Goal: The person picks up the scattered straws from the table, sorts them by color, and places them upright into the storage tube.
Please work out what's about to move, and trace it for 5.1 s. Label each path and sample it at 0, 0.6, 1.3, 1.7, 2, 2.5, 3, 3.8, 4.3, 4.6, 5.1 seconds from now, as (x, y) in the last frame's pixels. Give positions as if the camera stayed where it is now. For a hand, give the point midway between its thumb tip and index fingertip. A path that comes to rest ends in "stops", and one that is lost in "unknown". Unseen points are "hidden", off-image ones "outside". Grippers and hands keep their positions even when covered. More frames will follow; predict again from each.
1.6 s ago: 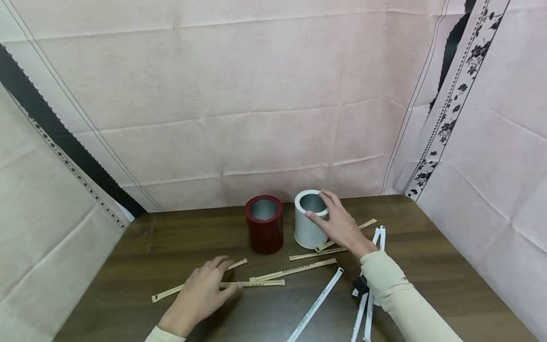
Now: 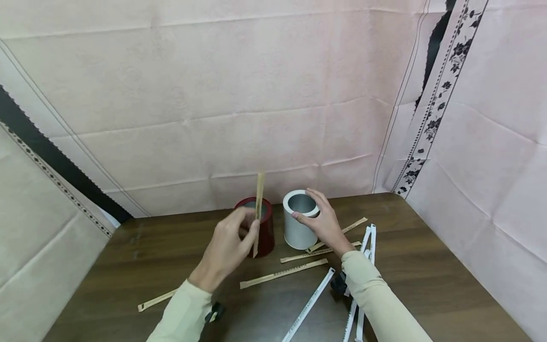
tan paper-wrapped straw: (258, 215) (285, 166) (307, 200) stops
tan paper-wrapped straw: (285, 273) (285, 273) (285, 273) (285, 273) (285, 273) (289, 273) (281, 265) (274, 160) (292, 178) (293, 191) (295, 198)
left hand: (257, 221) (286, 170) (296, 196) (283, 224) (277, 257) (284, 273) (274, 269) (275, 166) (291, 181) (292, 197) (264, 204)

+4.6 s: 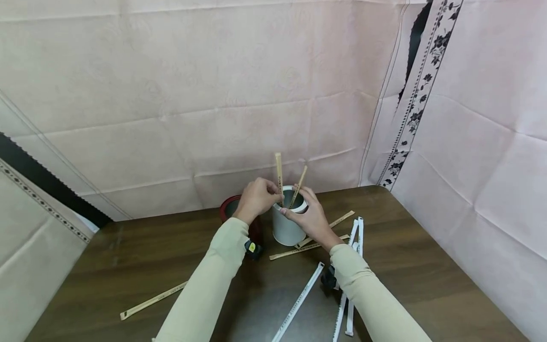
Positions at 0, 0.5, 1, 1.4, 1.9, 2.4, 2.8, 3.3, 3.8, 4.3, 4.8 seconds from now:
tan paper-wrapped straw: (174, 291) (174, 291) (174, 291) (180, 292) (180, 271) (229, 200) (264, 160) (283, 190) (289, 203) stops
left hand: (280, 195) (252, 203) (186, 268) (184, 288) (186, 261) (223, 197) (259, 163) (280, 189) (273, 199) (242, 203) (244, 209)

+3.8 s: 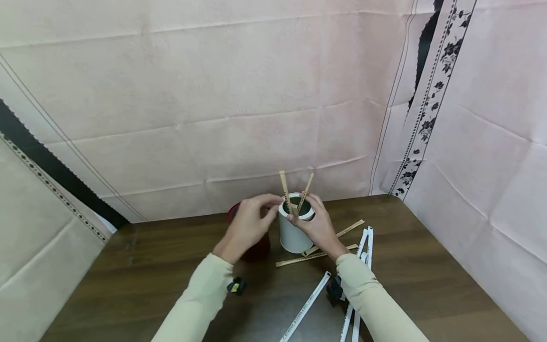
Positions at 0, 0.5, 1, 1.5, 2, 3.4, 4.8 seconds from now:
white paper-wrapped straw: (370, 256) (370, 256) (370, 256) (370, 256) (364, 265) (377, 234) (244, 195)
left hand: (279, 204) (250, 208) (251, 214) stops
right hand: (291, 205) (291, 206) (295, 204) (356, 231) (369, 258) (377, 225) (245, 190)

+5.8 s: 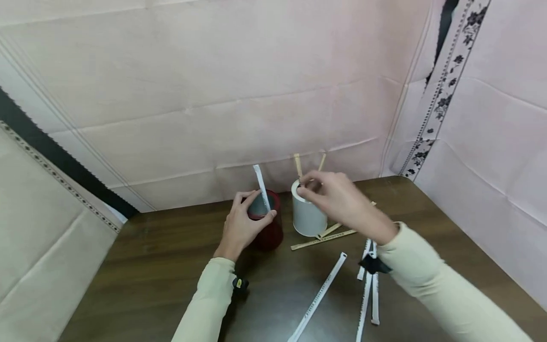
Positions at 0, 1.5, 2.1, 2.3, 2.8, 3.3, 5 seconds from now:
white paper-wrapped straw: (375, 282) (386, 245) (297, 165) (261, 171) (251, 206) stops
white paper-wrapped straw: (367, 249) (367, 249) (367, 249) (367, 249) (367, 249) (367, 249) (380, 187)
right hand: (297, 189) (382, 212) (303, 130) (258, 142) (241, 197) (283, 184) (381, 179)

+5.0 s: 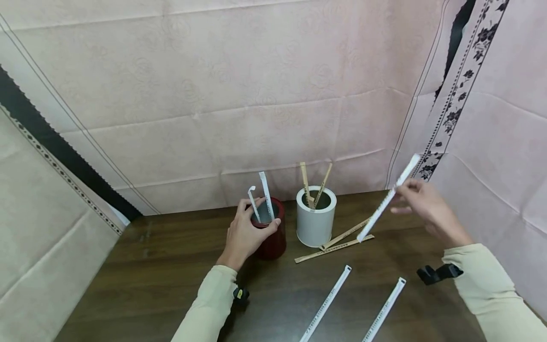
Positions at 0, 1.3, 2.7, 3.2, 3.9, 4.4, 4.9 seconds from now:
white paper-wrapped straw: (389, 198) (258, 199) (267, 218) stops
white paper-wrapped straw: (381, 316) (381, 316) hidden (377, 303) (346, 198) (292, 172) (275, 210)
right hand: (389, 189) (253, 196) unknown

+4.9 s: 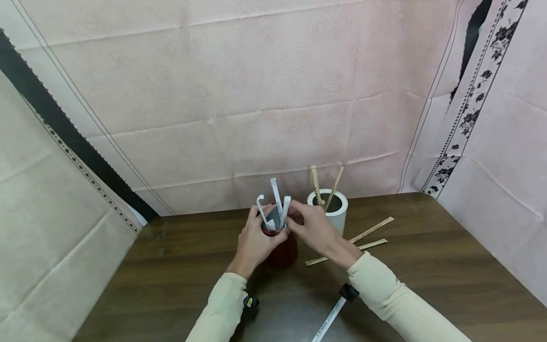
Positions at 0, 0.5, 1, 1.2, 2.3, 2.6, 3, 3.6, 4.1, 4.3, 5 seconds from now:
white paper-wrapped straw: (331, 316) (331, 316) (332, 315) (330, 322) (326, 202) (307, 170) (275, 177) (270, 207) (276, 205) stops
tan paper-wrapped straw: (347, 252) (347, 252) (347, 252) (347, 252) (347, 252) (347, 252) (347, 252) (347, 252) (347, 252) (347, 252) (356, 260)
right hand: (283, 216) (315, 234) (331, 297) (336, 311) (322, 211) (300, 178) (270, 181) (270, 198) (328, 202) (352, 209) (354, 258)

